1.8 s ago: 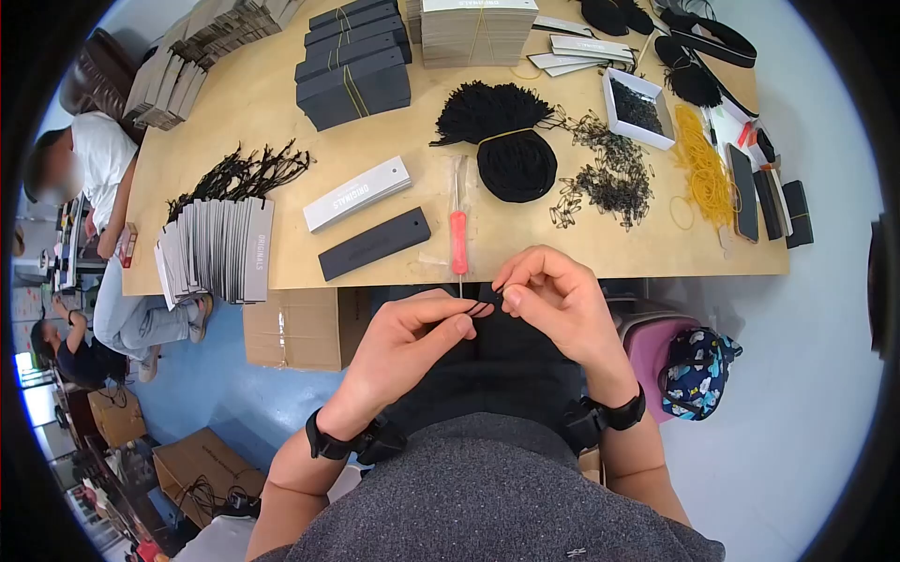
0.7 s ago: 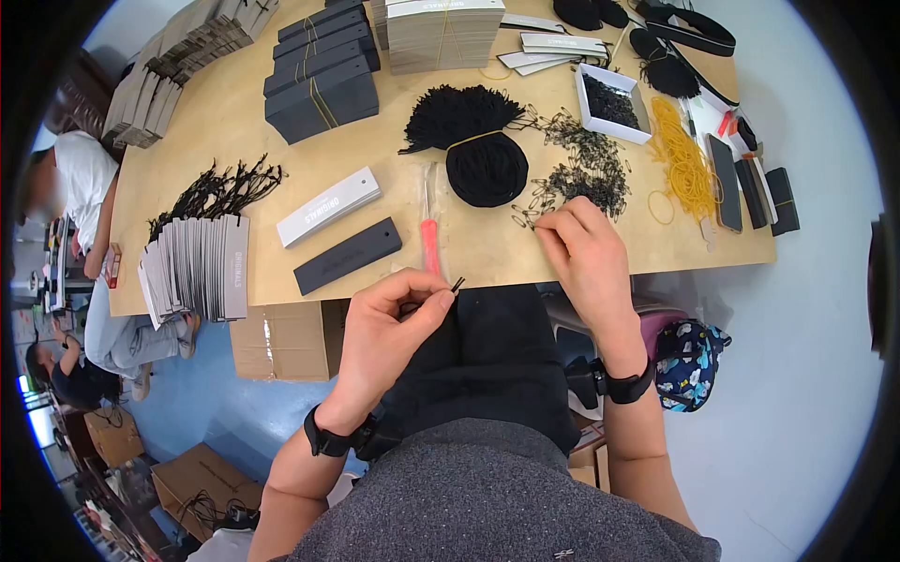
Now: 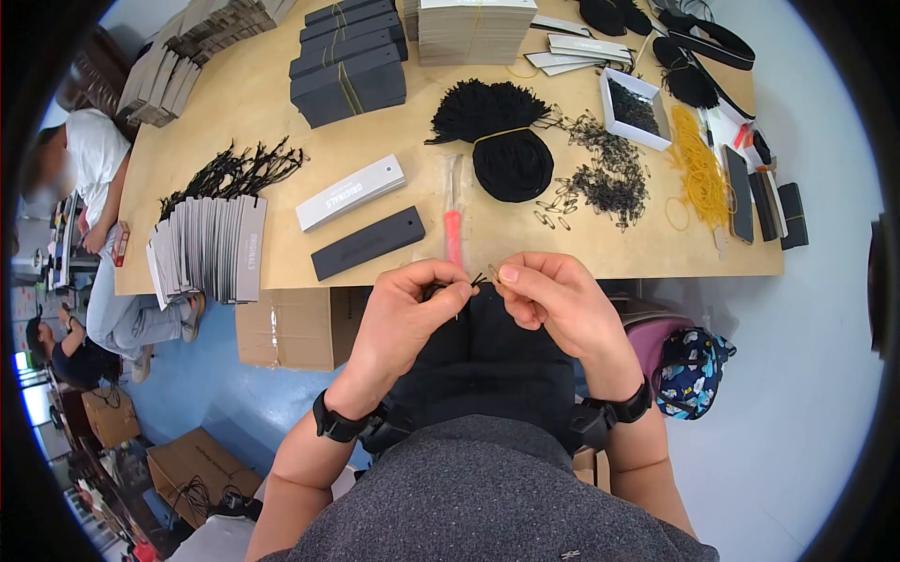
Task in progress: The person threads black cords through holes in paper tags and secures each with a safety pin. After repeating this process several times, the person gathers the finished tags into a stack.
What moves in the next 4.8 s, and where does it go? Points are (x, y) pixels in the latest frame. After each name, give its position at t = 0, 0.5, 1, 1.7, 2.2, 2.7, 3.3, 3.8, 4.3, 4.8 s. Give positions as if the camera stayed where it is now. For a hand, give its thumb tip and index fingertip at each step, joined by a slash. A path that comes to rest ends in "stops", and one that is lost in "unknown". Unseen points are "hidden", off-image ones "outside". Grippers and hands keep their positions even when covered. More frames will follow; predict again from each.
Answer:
black cord: (475, 282) (475, 293) (472, 284) (466, 288) (465, 296) (466, 292) (465, 295) (457, 294) (464, 281) (468, 287)
small safety pin: (491, 274) (483, 287) (480, 281) (474, 285) (473, 293) (469, 284) (466, 291) (564, 226) hidden hidden
small safety pin: hidden hidden hidden hidden hidden hidden hidden hidden (530, 258) (475, 281)
right hand: (506, 266)/(502, 291) (497, 280)/(491, 302) (490, 280)/(487, 303) (488, 276)/(489, 303) (485, 281)/(480, 303) (490, 294)/(486, 272) (480, 302)/(481, 289) (565, 249)/(570, 242) (536, 261)/(538, 269) (490, 268)/(487, 300)

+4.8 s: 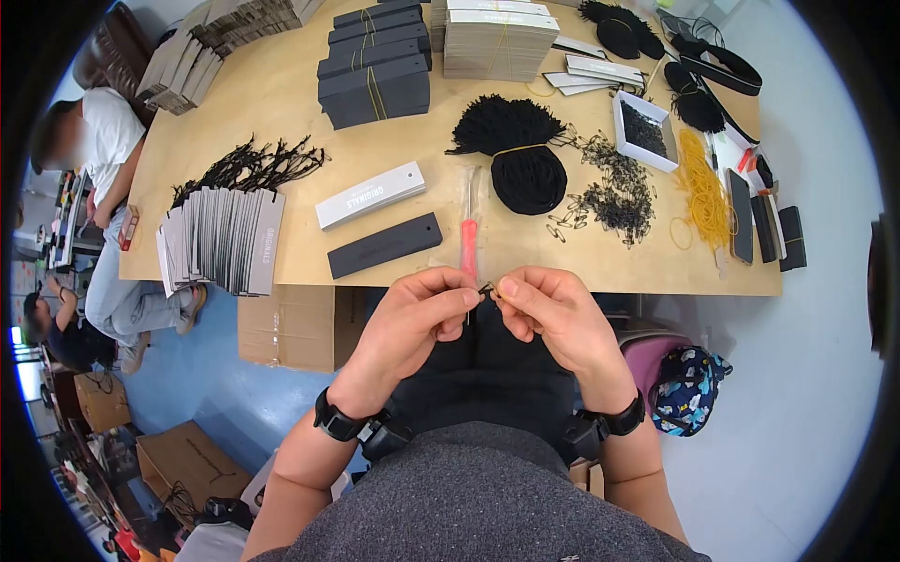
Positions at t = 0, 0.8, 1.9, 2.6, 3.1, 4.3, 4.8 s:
black cord: (484, 292) (479, 295) (481, 306) (477, 314) (477, 311) (472, 282) (505, 287)
small safety pin: (491, 287) (481, 287) (481, 302) hidden hidden hidden hidden
left hand: (471, 290)/(476, 287) (466, 294)/(470, 292) (470, 312)/(471, 303) (474, 319)/(478, 316) (466, 314)/(467, 312) (441, 269)/(440, 231) (384, 206)/(378, 173)
right hand: (506, 275)/(501, 305) (498, 294)/(495, 279) (492, 319)/(498, 304) (493, 326)/(490, 306) (489, 322)/(493, 308) (491, 300)/(491, 298) (518, 319)/(520, 312)

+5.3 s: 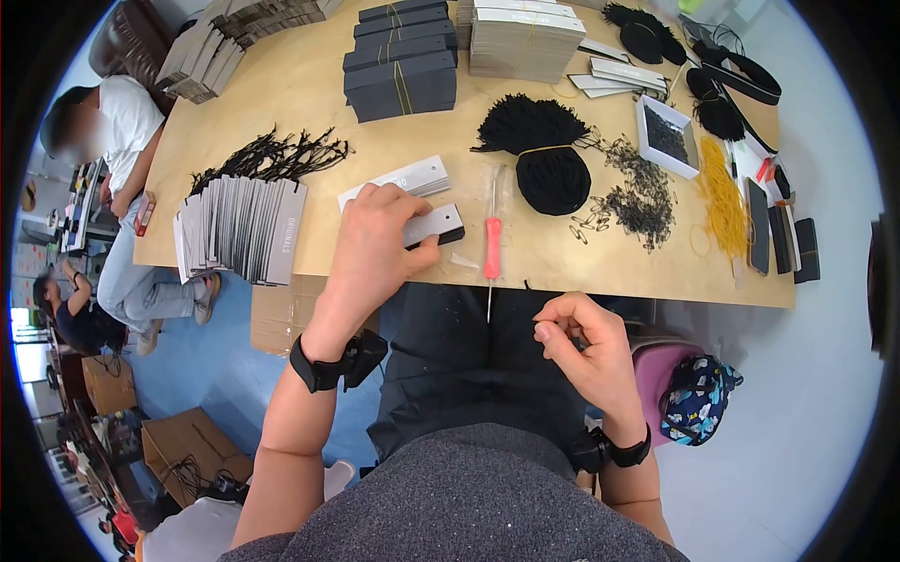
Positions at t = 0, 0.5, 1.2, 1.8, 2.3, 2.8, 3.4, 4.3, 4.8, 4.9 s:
black cord: (532, 298) (552, 322) (499, 328) (499, 321) (492, 362) (485, 351) (479, 348) (539, 330) (314, 109) (292, 118)
white printed paper tag: (416, 229) (455, 324) (456, 325) (461, 317) (456, 357) (447, 355) (447, 342) (435, 366) (289, 172) (271, 182)
left hand: (425, 240)/(422, 212) (462, 343)/(470, 305) (468, 338)/(473, 302) (476, 326)/(485, 302) (468, 365)/(481, 350) (452, 365)/(470, 345) (460, 345)/(474, 325) (445, 367)/(460, 329) (292, 182)/(292, 115) (267, 185)/(262, 128)
right hand: (540, 329)/(542, 322) (558, 326)/(559, 321) (516, 340)/(519, 334) (516, 329)/(518, 326) (503, 367)/(501, 359) (499, 336)/(496, 326) (485, 365)/(484, 340) (580, 305)/(577, 315) (548, 323)/(513, 295) (544, 326)/(519, 305)

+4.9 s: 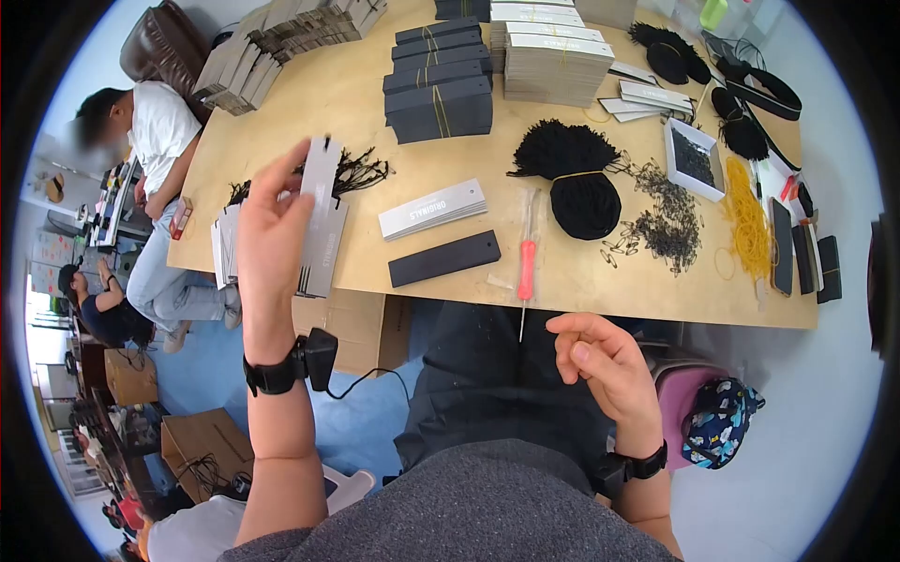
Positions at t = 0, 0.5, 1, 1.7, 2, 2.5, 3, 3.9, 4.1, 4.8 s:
black cord: (335, 138) (363, 179) (363, 179) (363, 179) (363, 179) (363, 179) (363, 179) hidden hidden hidden
white printed paper tag: (315, 200) (334, 251) stops
black cord: hidden (592, 233) (576, 289) (553, 316) (557, 329) (549, 328) (544, 309) (551, 313) (549, 316) (551, 330)
small safety pin: hidden hidden hidden hidden hidden hidden (612, 260) (557, 309) (550, 314) hidden
left hand: (312, 202)/(307, 147) (352, 251)/(351, 203) (543, 261)/(571, 277) (535, 305)/(557, 309) (549, 331)/(554, 324) (541, 333)/(543, 327) (535, 315)/(543, 309) (540, 321)/(542, 319) (538, 317)/(543, 315) (530, 339)/(543, 326)
right hand: (573, 347)/(551, 326) (596, 244)/(601, 231) (568, 321)/(570, 309) (570, 330)/(579, 323) (568, 339)/(579, 332) (572, 335)/(580, 323) (615, 272)/(623, 272) (561, 318)/(573, 304) (560, 325)/(567, 319) (551, 342)/(559, 335)

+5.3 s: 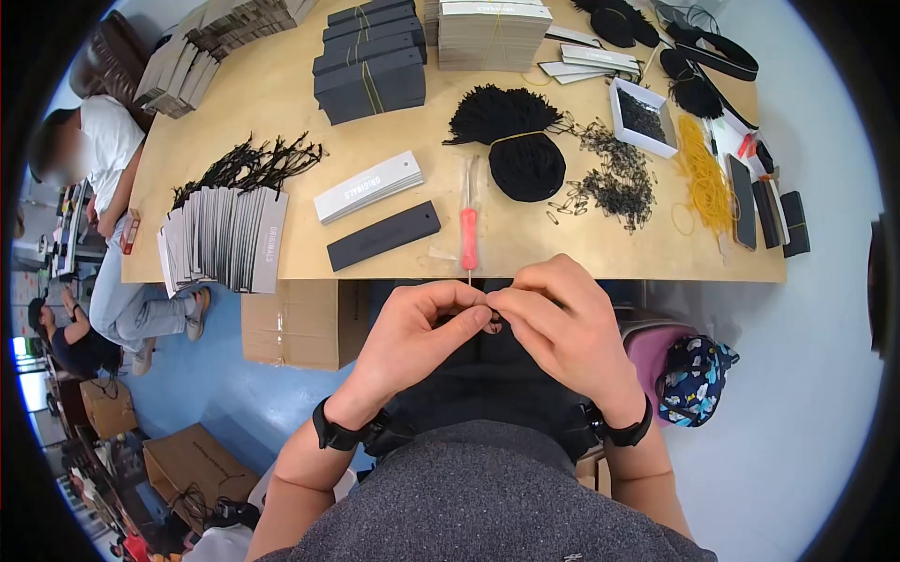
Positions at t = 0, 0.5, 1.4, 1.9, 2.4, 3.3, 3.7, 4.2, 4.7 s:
black cord: (492, 315) (490, 297) (503, 293) (485, 292) (505, 279) (526, 284) (516, 300) (473, 314) (471, 318)
small safety pin: hidden hidden hidden hidden (512, 290) (534, 295) (524, 302) (494, 331) (488, 334)
white printed paper tag: (368, 184) (368, 184) (368, 184) (368, 184) (376, 168) (410, 259) (438, 314) stops
left hand: (486, 309)/(495, 309) (482, 304)/(483, 293) (466, 298)/(474, 288) (472, 292)/(482, 281) (389, 176)/(383, 151) (413, 275)/(414, 232) (455, 326)/(455, 294) (457, 324)/(462, 310) (459, 326)/(464, 311)
right hand: (510, 315)/(503, 296) (502, 305)/(503, 289) (532, 294)/(543, 287) (473, 308)/(474, 273) (515, 296)/(516, 292) (539, 301)/(538, 299) (530, 307)/(527, 303) (499, 333)/(499, 330) (493, 339)/(494, 336)

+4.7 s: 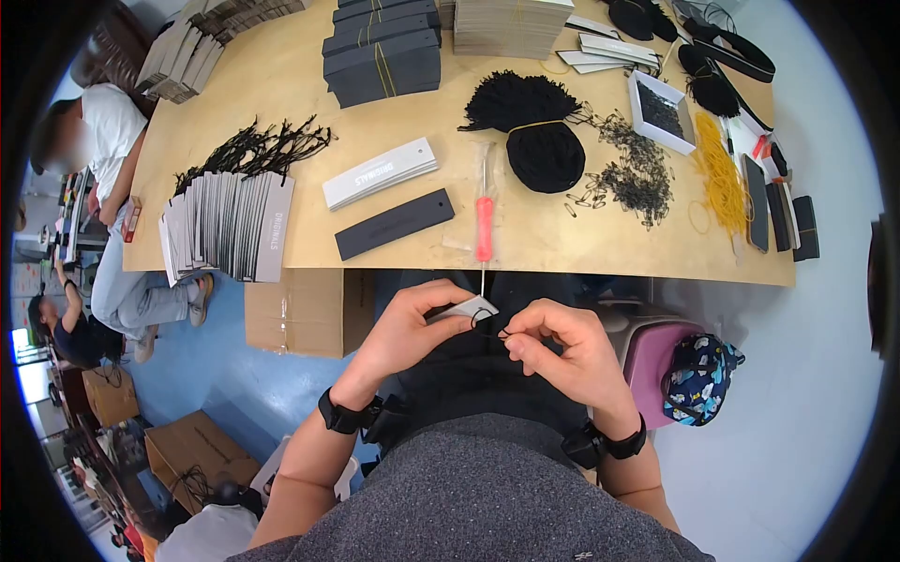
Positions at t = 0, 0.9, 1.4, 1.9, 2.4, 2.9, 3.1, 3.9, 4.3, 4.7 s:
black cord: (487, 319) (484, 355) (488, 330) (467, 324) (483, 323) (539, 278) (386, 141) (323, 156) stops
white printed paper tag: (453, 316) (451, 348) (447, 335) (437, 325) (445, 326) (439, 341) (343, 199) (279, 229) stops
black cord: hidden hidden hidden hidden hidden hidden hidden (552, 185) (527, 256) (511, 241)
left hand: (471, 325)/(477, 310) (467, 359)/(481, 345) (458, 345)/(470, 328) (452, 329)/(463, 309) (458, 335)/(471, 311) (433, 344)/(465, 294) (340, 195)/(334, 128) (357, 245)/(360, 195) (507, 227)/(536, 239) (503, 230)/(527, 236)
right hand: (509, 341)/(509, 338) (498, 364)/(491, 356) (518, 292)/(509, 328) (486, 344)/(491, 354) (501, 326)/(496, 327) (586, 273)/(556, 267) (580, 285)/(530, 250) (556, 189)/(562, 183) (517, 293)/(525, 290) (489, 371)/(498, 365)

